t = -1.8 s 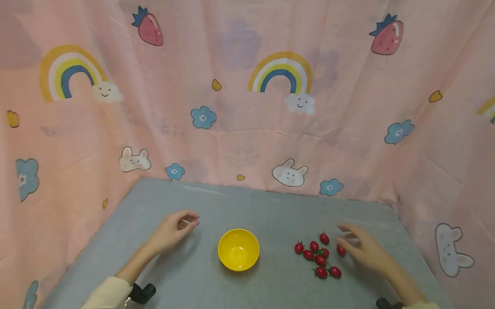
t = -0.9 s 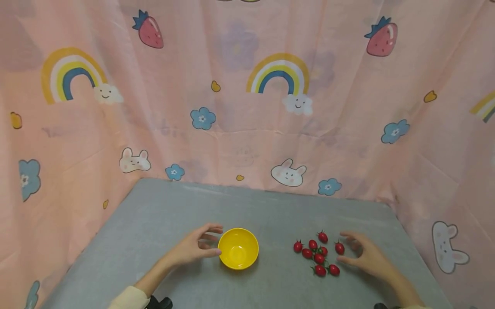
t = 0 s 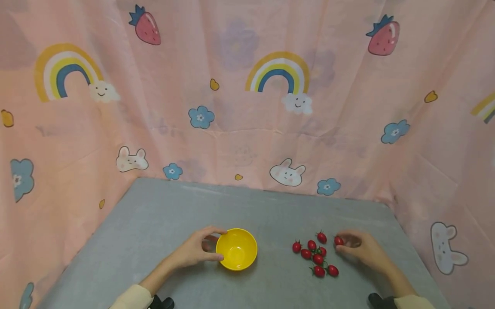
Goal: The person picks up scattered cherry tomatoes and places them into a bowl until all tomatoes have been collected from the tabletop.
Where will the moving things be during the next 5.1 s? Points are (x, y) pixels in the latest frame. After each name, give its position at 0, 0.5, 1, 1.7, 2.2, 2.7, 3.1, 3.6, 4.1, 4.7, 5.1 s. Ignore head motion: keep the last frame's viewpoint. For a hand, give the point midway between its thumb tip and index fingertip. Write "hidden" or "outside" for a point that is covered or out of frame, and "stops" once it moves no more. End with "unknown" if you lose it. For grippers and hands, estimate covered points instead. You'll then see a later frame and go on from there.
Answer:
red cherry tomato: (339, 241) (326, 230) (312, 224) (289, 229) (269, 233) (256, 239) (230, 259) stops
right hand: (341, 241) (329, 229) (317, 224) (293, 229) (275, 231) (262, 237) (262, 238) (284, 233) (310, 234) (333, 249) (336, 259)

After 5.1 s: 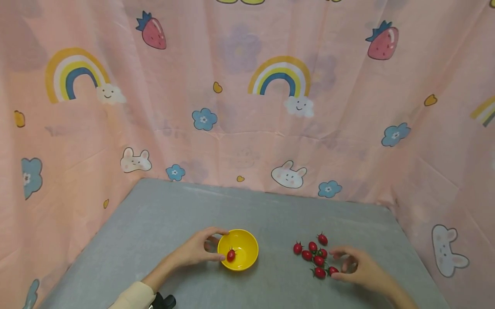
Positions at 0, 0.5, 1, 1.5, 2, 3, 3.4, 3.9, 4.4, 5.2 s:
red cherry tomato: (333, 271) (334, 272) (334, 271) (336, 263) (320, 248) (279, 236) (265, 237) (254, 242) (238, 260) (238, 260)
right hand: (336, 260) (333, 268) (335, 269) (338, 261) (323, 246) (283, 236) (270, 236) (258, 241) (268, 240) (314, 242)

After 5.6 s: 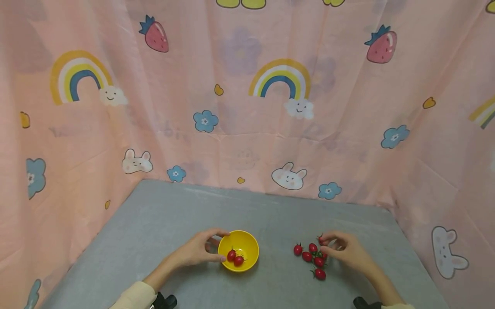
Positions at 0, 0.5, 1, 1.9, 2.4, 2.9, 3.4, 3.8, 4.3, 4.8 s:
red cherry tomato: (319, 274) (319, 274) (319, 274) (319, 274) (320, 275) (320, 274) (322, 256) (310, 245) (290, 240) (271, 237)
right hand: (326, 243) (330, 245) (332, 259) (326, 272) (322, 276) (324, 273) (324, 256) (312, 246) (293, 240) (275, 238)

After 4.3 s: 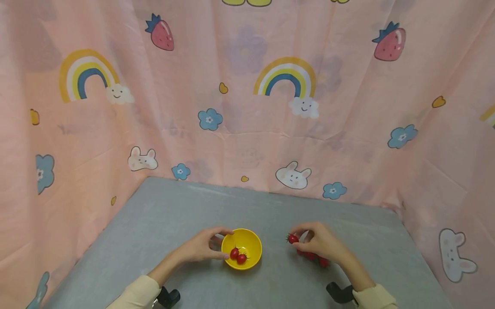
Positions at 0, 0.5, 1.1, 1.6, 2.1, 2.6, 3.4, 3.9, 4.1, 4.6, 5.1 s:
red cherry tomato: (293, 239) (274, 237) (246, 251) stops
right hand: (297, 239) (278, 237) (265, 240) (281, 238) (307, 240) (322, 251) (330, 260) (325, 263) (325, 262) (327, 262) (330, 254)

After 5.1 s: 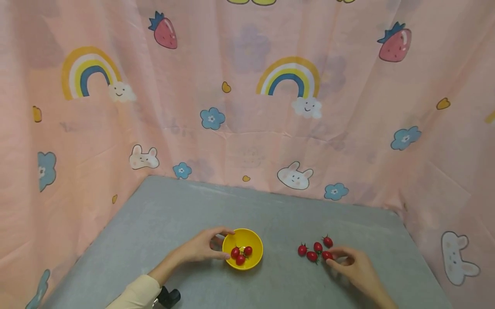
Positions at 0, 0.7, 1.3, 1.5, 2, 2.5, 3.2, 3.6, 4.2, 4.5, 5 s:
red cherry tomato: (327, 256) (314, 242) (291, 232) (284, 230) (266, 231) (254, 231) (243, 247) stops
right hand: (332, 255) (319, 241) (298, 234) (290, 231) (273, 232) (260, 232) (274, 229) (297, 229) (328, 236) (335, 247) (332, 254)

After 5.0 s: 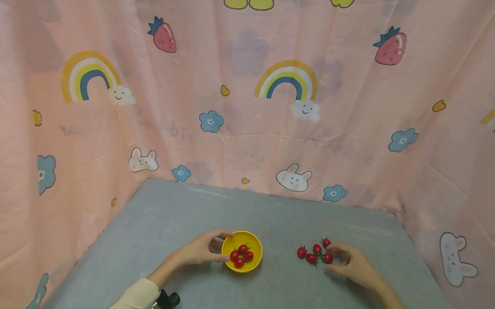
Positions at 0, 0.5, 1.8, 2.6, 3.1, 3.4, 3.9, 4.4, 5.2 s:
red cherry tomato: (327, 258) (328, 257) (317, 234) (287, 229) (272, 231) (262, 233) (257, 237) (253, 247) (253, 247)
right hand: (331, 256) (331, 257) (321, 234) (293, 230) (277, 231) (268, 234) (262, 237) (274, 235) (316, 234)

